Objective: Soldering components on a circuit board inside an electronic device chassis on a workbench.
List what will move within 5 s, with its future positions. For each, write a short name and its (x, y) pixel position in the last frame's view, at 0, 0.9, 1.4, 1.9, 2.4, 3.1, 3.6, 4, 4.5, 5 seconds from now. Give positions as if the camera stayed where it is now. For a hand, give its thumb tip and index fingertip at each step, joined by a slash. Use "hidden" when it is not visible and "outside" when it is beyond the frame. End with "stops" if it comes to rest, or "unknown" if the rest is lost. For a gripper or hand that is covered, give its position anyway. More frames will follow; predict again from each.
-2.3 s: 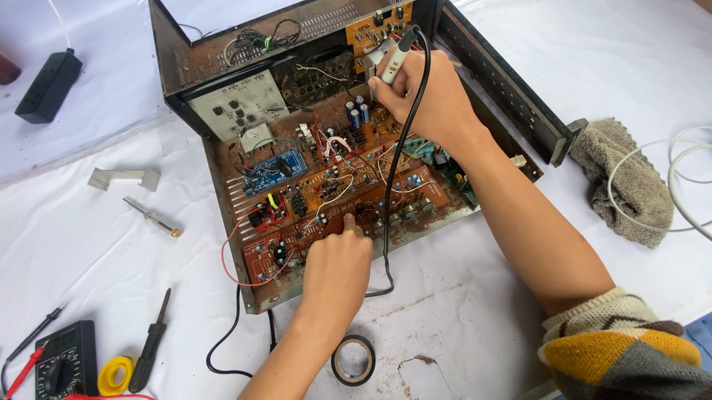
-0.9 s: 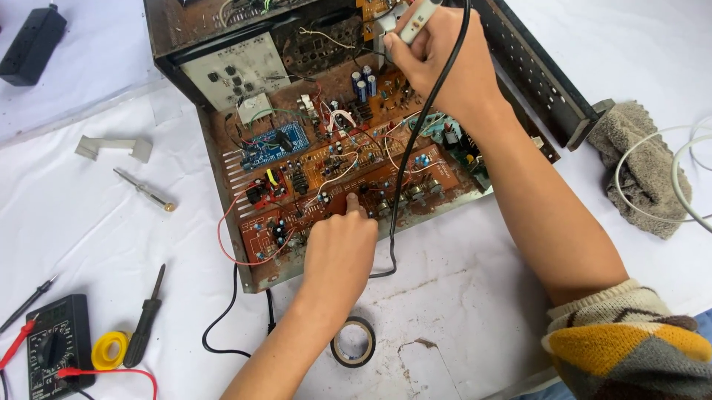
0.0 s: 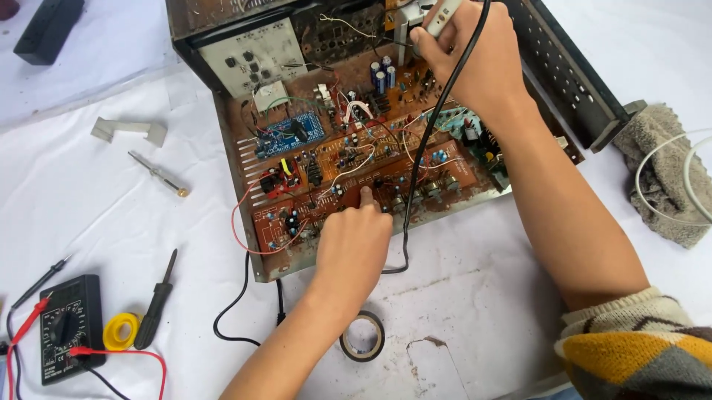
right hand: (417, 29)/(443, 60) (420, 35)/(445, 57) (413, 35)/(450, 74) (415, 32)/(434, 46) (416, 32)/(437, 45) (417, 32)/(436, 45) stops

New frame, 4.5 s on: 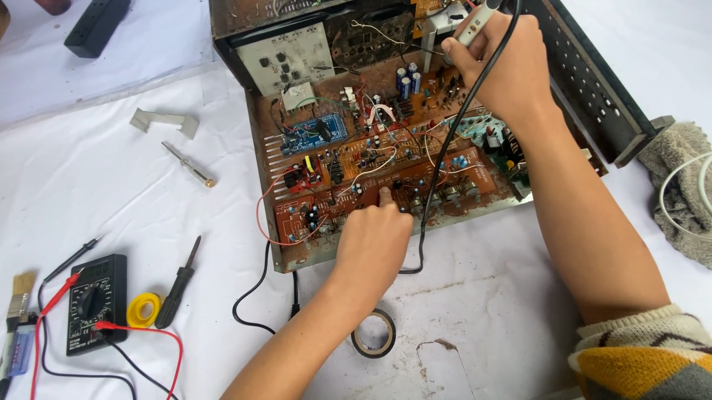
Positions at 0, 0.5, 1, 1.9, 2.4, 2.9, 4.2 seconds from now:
right hand: (446, 40)/(459, 47) (448, 41)/(460, 50) (444, 42)/(462, 64) (441, 41)/(454, 52) (441, 41)/(453, 46) (441, 42)/(452, 49) (441, 41)/(451, 54)

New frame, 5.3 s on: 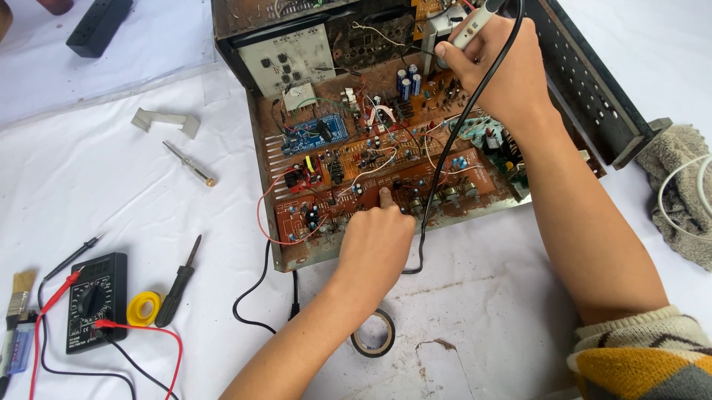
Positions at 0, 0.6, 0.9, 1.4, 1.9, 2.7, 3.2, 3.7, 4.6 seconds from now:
right hand: (441, 43)/(451, 56) (443, 43)/(461, 72) (444, 42)/(458, 67) (443, 41)/(455, 59) (444, 41)/(454, 56) (446, 42)/(460, 64) (446, 41)/(466, 75) (446, 41)/(460, 64) (445, 42)/(463, 74)

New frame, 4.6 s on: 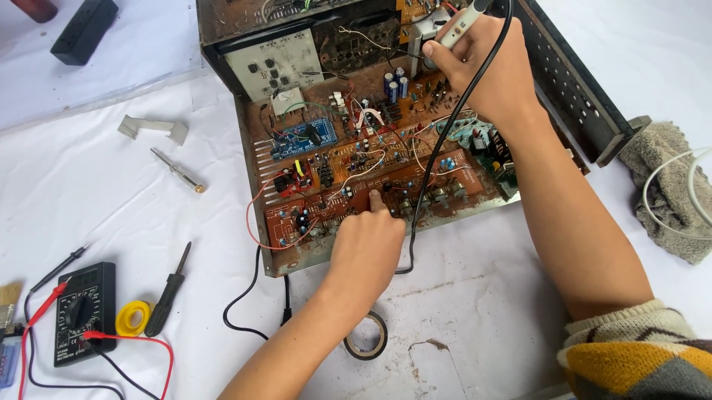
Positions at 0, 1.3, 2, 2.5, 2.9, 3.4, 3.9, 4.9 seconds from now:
white soldering iron with black cord: (457, 30) (457, 33) (450, 40) (449, 42) (441, 44) (446, 39) stops
right hand: (429, 45)/(448, 76) (437, 39)/(450, 40) (432, 50)/(457, 65) (433, 50)/(457, 66) (426, 52)/(450, 65) (427, 51)/(451, 68) (427, 50)/(460, 78) (425, 49)/(462, 79)

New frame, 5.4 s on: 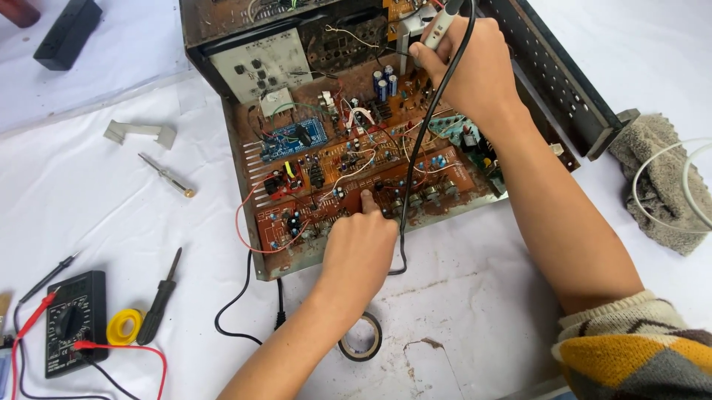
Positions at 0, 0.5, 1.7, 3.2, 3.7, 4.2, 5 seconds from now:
right hand: (417, 44)/(447, 72) (419, 43)/(454, 68) (413, 48)/(433, 62) (412, 48)/(429, 58) (413, 47)/(434, 61) (412, 48)/(431, 56) (409, 50)/(443, 69)

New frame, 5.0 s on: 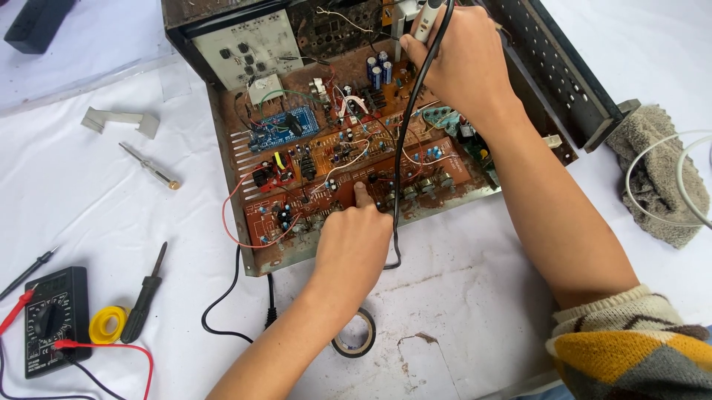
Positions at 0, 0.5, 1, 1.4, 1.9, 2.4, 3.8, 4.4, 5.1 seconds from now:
white soldering iron with black cord: (426, 23) (424, 24) (425, 24) (424, 25) (423, 28) (424, 25) (427, 22) (420, 36) (422, 34)
right hand: (405, 35)/(441, 55) (403, 35)/(438, 56) (405, 36)/(425, 43) (407, 36)/(429, 29) (407, 37)/(428, 36) (406, 36)/(431, 45) (406, 33)/(445, 60) (406, 36)/(431, 55) (409, 38)/(434, 51)

